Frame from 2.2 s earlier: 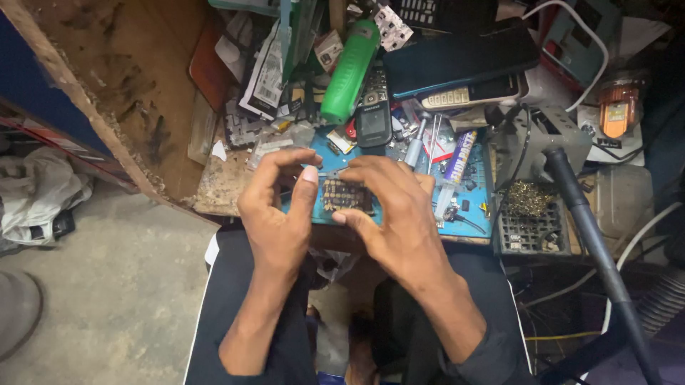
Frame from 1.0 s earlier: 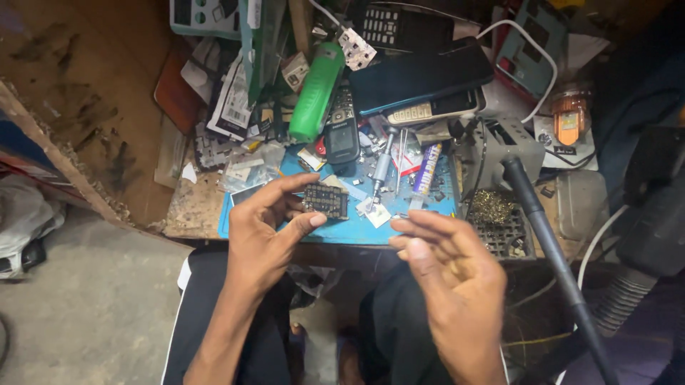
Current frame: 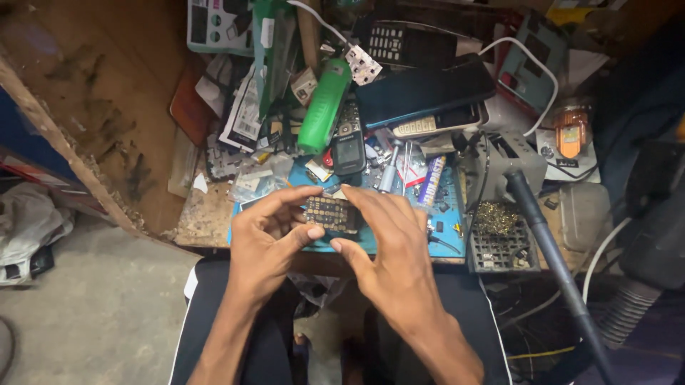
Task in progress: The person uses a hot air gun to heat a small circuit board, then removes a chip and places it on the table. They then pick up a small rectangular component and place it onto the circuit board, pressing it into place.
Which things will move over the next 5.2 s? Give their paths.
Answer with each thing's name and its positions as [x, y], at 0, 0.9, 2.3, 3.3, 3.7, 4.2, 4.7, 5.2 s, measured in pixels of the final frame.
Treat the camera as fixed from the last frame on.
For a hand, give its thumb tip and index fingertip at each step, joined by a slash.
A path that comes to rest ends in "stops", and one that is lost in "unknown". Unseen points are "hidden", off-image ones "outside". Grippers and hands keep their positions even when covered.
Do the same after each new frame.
small keypad circuit board: [332, 214] [308, 193] [320, 207] [324, 207] [330, 211] [323, 210] [320, 211] [316, 214]
grey soldering iron: [550, 251] [553, 259] [478, 251] [446, 265] [454, 265] [458, 264] [456, 271] [454, 288]
beige square component with black frame: hidden hidden [336, 186] [356, 200] [355, 192] [351, 195] stops
left hand: [324, 228]/[317, 190] [300, 202]/[285, 174] [314, 215]/[302, 187] [315, 206]/[311, 181] [321, 198]/[317, 185] [333, 208]/[325, 185] [326, 203]/[326, 189] [324, 203]/[324, 189]
right hand: [334, 246]/[347, 187] [529, 274]/[564, 238] [454, 233]/[464, 196] [401, 233]/[416, 204] [407, 232]/[416, 207] [399, 239]/[404, 216] [397, 245]/[402, 232] [394, 260]/[396, 247]

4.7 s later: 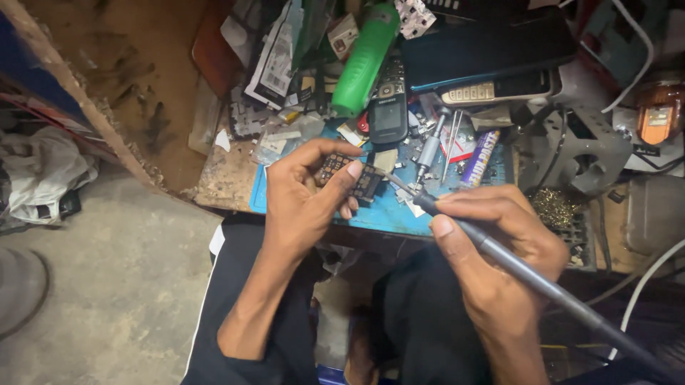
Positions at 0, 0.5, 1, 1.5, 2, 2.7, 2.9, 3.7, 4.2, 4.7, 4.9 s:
grey soldering iron: [505, 258] [499, 276] [495, 275] [490, 277] [493, 279] [492, 279] [492, 280] [499, 276] stops
right hand: [436, 222]/[443, 208] [429, 237]/[434, 224] [422, 235]/[429, 223] [419, 242]/[425, 228] [422, 243]/[429, 230] [421, 245]/[427, 233] [418, 247]/[425, 235] [428, 237]/[435, 227] [429, 239]/[435, 230] [425, 247]/[430, 235] [425, 246]/[431, 237]

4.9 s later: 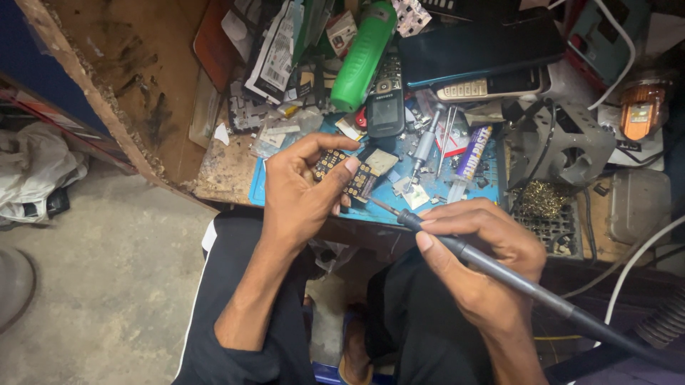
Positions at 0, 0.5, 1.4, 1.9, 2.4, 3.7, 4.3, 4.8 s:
right hand: [422, 236]/[428, 227] [426, 232]/[432, 222] [422, 224]/[430, 211] [426, 224]/[433, 211] [426, 225]/[434, 212] [414, 237]/[421, 225] [416, 237]/[422, 227] [438, 227]/[447, 222]

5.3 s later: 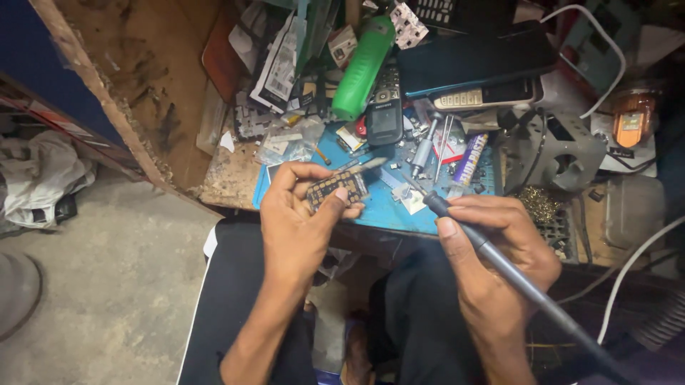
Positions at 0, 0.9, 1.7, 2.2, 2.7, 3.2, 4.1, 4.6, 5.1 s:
small keypad circuit board: [336, 190] [344, 197] stops
grey soldering iron: [503, 265] [483, 272] [466, 276] stops
left hand: [342, 189]/[328, 173] [353, 196]/[342, 180] [355, 198]/[343, 188] stops
right hand: [443, 223]/[455, 212] [433, 235]/[442, 225] [409, 238]/[415, 225] stops

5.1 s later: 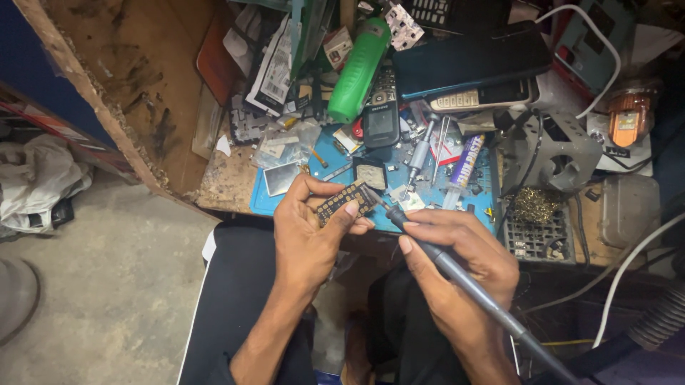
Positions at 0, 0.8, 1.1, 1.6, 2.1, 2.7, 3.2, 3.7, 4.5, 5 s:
grey soldering iron: [463, 280] [466, 282] [468, 283] [470, 284] [473, 287] [468, 291] [469, 295] [472, 296] [475, 301] [474, 303]
right hand: [404, 242]/[409, 227] [407, 243]/[413, 230] [409, 244]/[415, 231] [407, 245]/[412, 230] [409, 246]/[414, 230] [408, 248]/[413, 233] [411, 251]/[418, 239] [414, 254]/[419, 242] stops

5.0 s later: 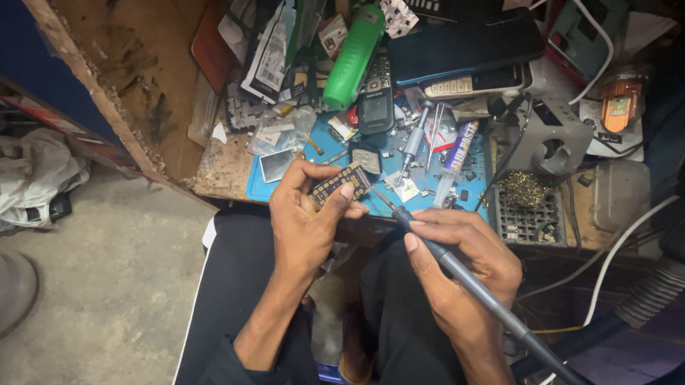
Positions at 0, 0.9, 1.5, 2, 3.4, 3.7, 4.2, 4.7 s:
small keypad circuit board: [340, 186] [336, 203] [344, 198] stops
left hand: [347, 184]/[337, 173] [343, 206]/[335, 175] [353, 208]/[328, 178] [352, 214]/[327, 177] [352, 211]/[331, 184] stops

